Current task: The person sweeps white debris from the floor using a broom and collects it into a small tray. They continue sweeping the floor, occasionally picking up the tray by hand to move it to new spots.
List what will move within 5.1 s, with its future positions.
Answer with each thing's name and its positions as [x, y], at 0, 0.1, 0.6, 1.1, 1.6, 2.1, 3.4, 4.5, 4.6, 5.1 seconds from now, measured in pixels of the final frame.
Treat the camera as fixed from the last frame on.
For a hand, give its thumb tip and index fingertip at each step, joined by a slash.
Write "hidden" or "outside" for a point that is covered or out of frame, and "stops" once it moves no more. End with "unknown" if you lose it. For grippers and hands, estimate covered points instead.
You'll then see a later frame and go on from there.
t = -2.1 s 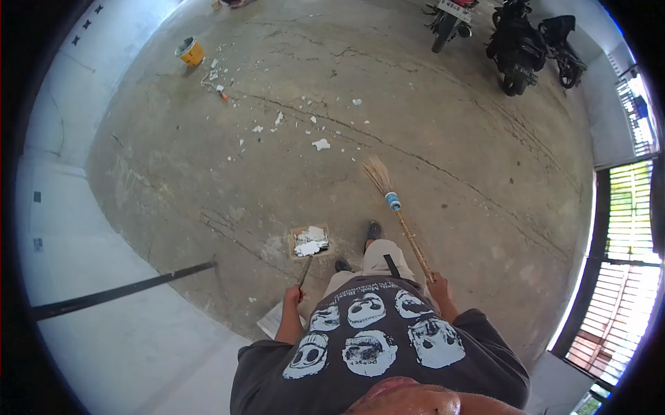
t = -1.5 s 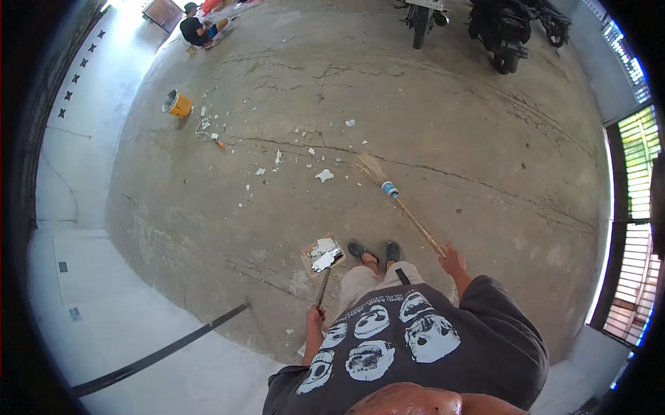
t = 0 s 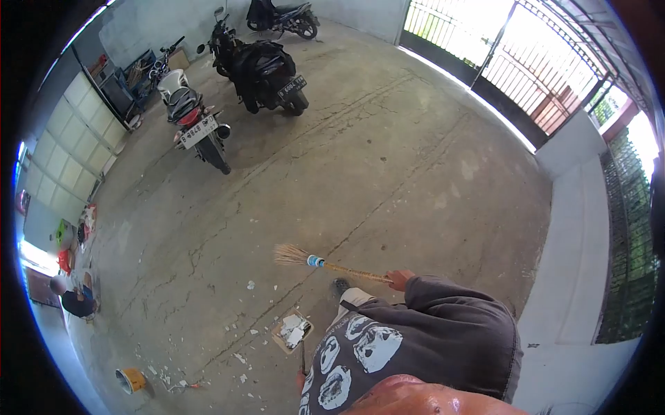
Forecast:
straw broom with wooden handle and blue collar: [331, 267] [329, 257] [321, 221] [321, 220] [260, 200] [208, 223] [228, 249] [216, 247] [213, 247] [213, 256]
beige dustpan tray with long handle: [292, 331] [291, 324] [274, 281] [257, 266] [239, 265] [244, 280] [265, 282] [270, 284] stops
left hand: [298, 369]/[305, 374] [299, 363]/[307, 369] [282, 331]/[286, 338] [266, 296]/[273, 300] [265, 287]/[272, 292] [277, 278]/[276, 282] [274, 267]/[282, 281] [285, 269]/[288, 281] [291, 267]/[295, 276] [299, 261]/[304, 263]
right hand: [390, 284]/[391, 278] [388, 275]/[390, 269] [377, 245]/[377, 240] [374, 250]/[376, 243] [316, 189]/[316, 180] [243, 180]/[238, 179] [216, 194]/[217, 197] [203, 192]/[202, 197] [203, 195]/[202, 198] [204, 206]/[203, 211]

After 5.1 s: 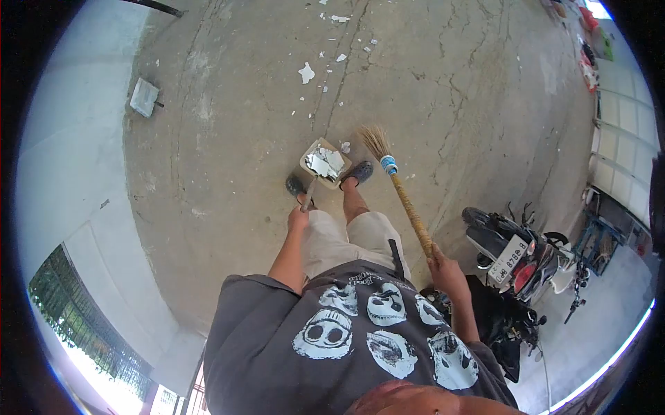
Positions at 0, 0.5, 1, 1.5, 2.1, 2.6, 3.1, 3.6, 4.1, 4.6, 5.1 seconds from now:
straw broom with wooden handle and blue collar: [398, 185] [343, 219] [321, 224] [277, 263] [306, 286] [290, 298] [275, 297] [251, 274] [204, 245] [184, 186] [180, 164]
beige dustpan tray with long handle: [325, 163] [312, 169] [290, 185] [291, 183] [285, 205] [254, 242] [214, 260] [165, 241] [139, 215] [141, 185] [150, 167]
left hand: [307, 210]/[303, 209] [307, 208]/[300, 207] [281, 219]/[279, 217] [303, 220]/[303, 221] [270, 232]/[271, 236] [244, 258]/[243, 264] [199, 270]/[198, 275] [162, 255]/[163, 260] [145, 236]/[145, 241] [143, 219]/[143, 224] [145, 193]/[144, 198]
right hand: [431, 262]/[436, 246] [382, 295]/[389, 281] [329, 301]/[342, 289] [286, 340]/[298, 329] [287, 341]/[293, 336] [279, 325]/[278, 325] [260, 314]/[262, 313] [240, 288]/[241, 289] [206, 272]/[207, 276] [190, 246]/[194, 250] [191, 247]/[199, 250]

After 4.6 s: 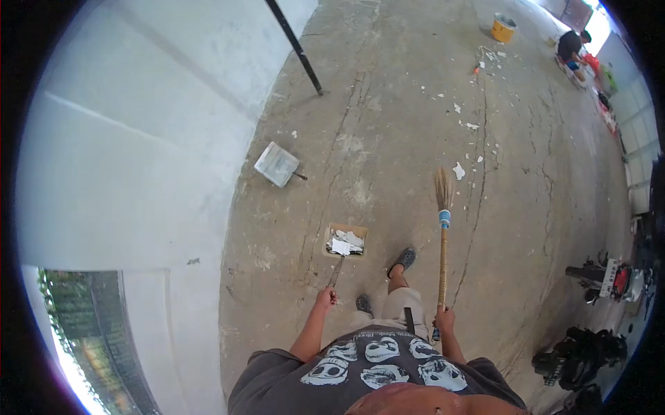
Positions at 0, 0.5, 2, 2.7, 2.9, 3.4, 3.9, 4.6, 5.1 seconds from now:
straw broom with wooden handle and blue collar: [445, 239] [461, 211] [495, 193] [500, 161] [496, 168] [505, 168] [501, 183] [494, 188] [488, 195]
beige dustpan tray with long handle: [346, 241] [389, 217] [439, 161] [439, 167] [443, 163] [446, 160] [443, 164] stops
large white debris flake: [458, 171] [458, 171] [458, 171] [489, 126] hidden hidden hidden hidden hidden
left hand: [332, 285]/[332, 291] [368, 247]/[368, 252] [435, 164]/[432, 170] [435, 178]/[431, 181] [441, 172]/[439, 176] [442, 165]/[438, 171] [423, 165]/[422, 166] [417, 161]/[416, 165] [427, 158]/[423, 163]
right hand: [441, 304]/[440, 311] [465, 296]/[471, 298] [480, 243]/[483, 250] [508, 203]/[511, 201] [513, 207]/[513, 208] [514, 208]/[514, 209] [497, 213]/[496, 215] [478, 210]/[481, 214] [469, 209]/[468, 215]

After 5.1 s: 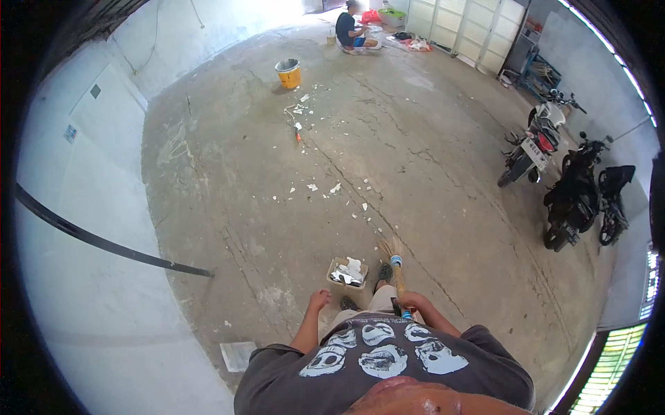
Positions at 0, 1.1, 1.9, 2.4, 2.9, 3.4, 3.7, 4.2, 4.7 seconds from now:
straw broom with wooden handle and blue collar: [398, 273] [396, 274] [393, 263] [377, 226] [364, 223] [374, 239] [385, 254] [389, 306] [432, 387]
left hand: [328, 290]/[330, 293] [315, 399]/[320, 386] [391, 283]/[387, 254] [383, 215]/[377, 211] [356, 204]/[367, 216] [399, 226]/[394, 233] [404, 260]/[397, 268] [402, 343]/[396, 342] outside/[432, 408]
right hand: [395, 301]/[398, 301] [393, 297]/[398, 301] [408, 293]/[410, 296] [380, 236]/[379, 232] [364, 236]/[359, 228] [369, 244]/[368, 236] [375, 262]/[375, 255] [383, 308]/[386, 304] [418, 363]/[423, 352]

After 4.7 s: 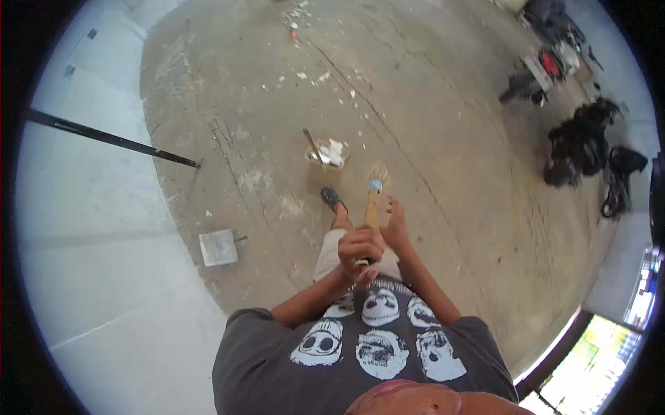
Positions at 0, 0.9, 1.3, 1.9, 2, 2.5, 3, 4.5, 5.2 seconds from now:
straw broom with wooden handle and blue collar: [373, 203] [418, 181] [383, 130] [347, 115] [339, 121] [356, 100] [380, 99] [313, 142] [356, 181]
beige dustpan tray with long handle: [327, 153] [327, 153] [326, 149] [327, 154] [327, 155] [327, 155] [329, 158] [313, 164] [314, 167]
left hand: [376, 270]/[376, 257] [339, 185]/[335, 184] [303, 128]/[294, 133] [311, 137]/[306, 138] [312, 136]/[307, 138] [307, 141]/[305, 139] [307, 144]/[306, 140] [287, 152]/[285, 148] [275, 165]/[273, 160]
right hand: [376, 217]/[384, 203] [422, 200]/[418, 204] [378, 172]/[379, 178] [360, 160]/[370, 150] [357, 165]/[367, 155] [396, 130]/[402, 128] [398, 131]/[404, 127] [341, 177]/[350, 169] [346, 239]/[357, 232]

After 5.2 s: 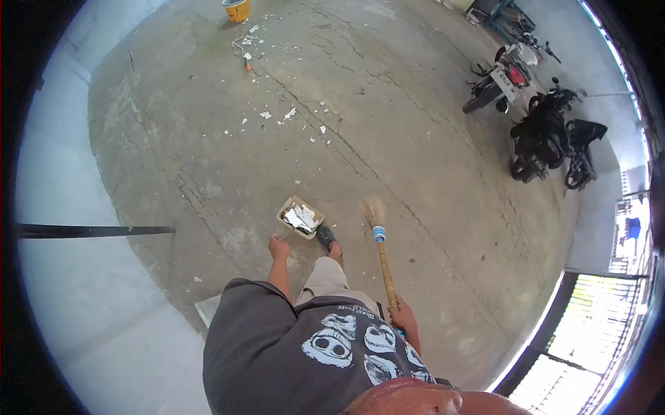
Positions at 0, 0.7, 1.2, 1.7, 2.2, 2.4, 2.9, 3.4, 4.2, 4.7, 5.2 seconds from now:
straw broom with wooden handle and blue collar: [382, 252] [360, 312] [328, 297] [308, 278] [296, 212] [290, 203] [287, 252] [332, 276] [271, 281] [328, 279] [289, 248]
beige dustpan tray with long handle: [300, 217] [295, 272] [292, 261] [279, 250] [259, 237] [254, 229] [258, 226] [257, 229] [268, 223] [266, 231] [238, 238]
left hand: [280, 240]/[276, 234] [267, 274]/[264, 270] [276, 273]/[274, 270] [271, 264]/[267, 262] [256, 260]/[254, 259] [254, 252]/[252, 251] [257, 245]/[253, 244] [245, 253]/[242, 249] [258, 243]/[255, 236] [232, 241]/[228, 234] [219, 259]/[215, 255]
right hand: [390, 308]/[394, 298] [345, 359]/[355, 349] [322, 353]/[333, 341] [303, 360]/[319, 347] [308, 281]/[321, 266] [311, 262]/[319, 247] [323, 314]/[328, 296] [331, 333]/[339, 330] [285, 341]/[292, 337] [330, 339]/[338, 334] [300, 308]/[312, 297]

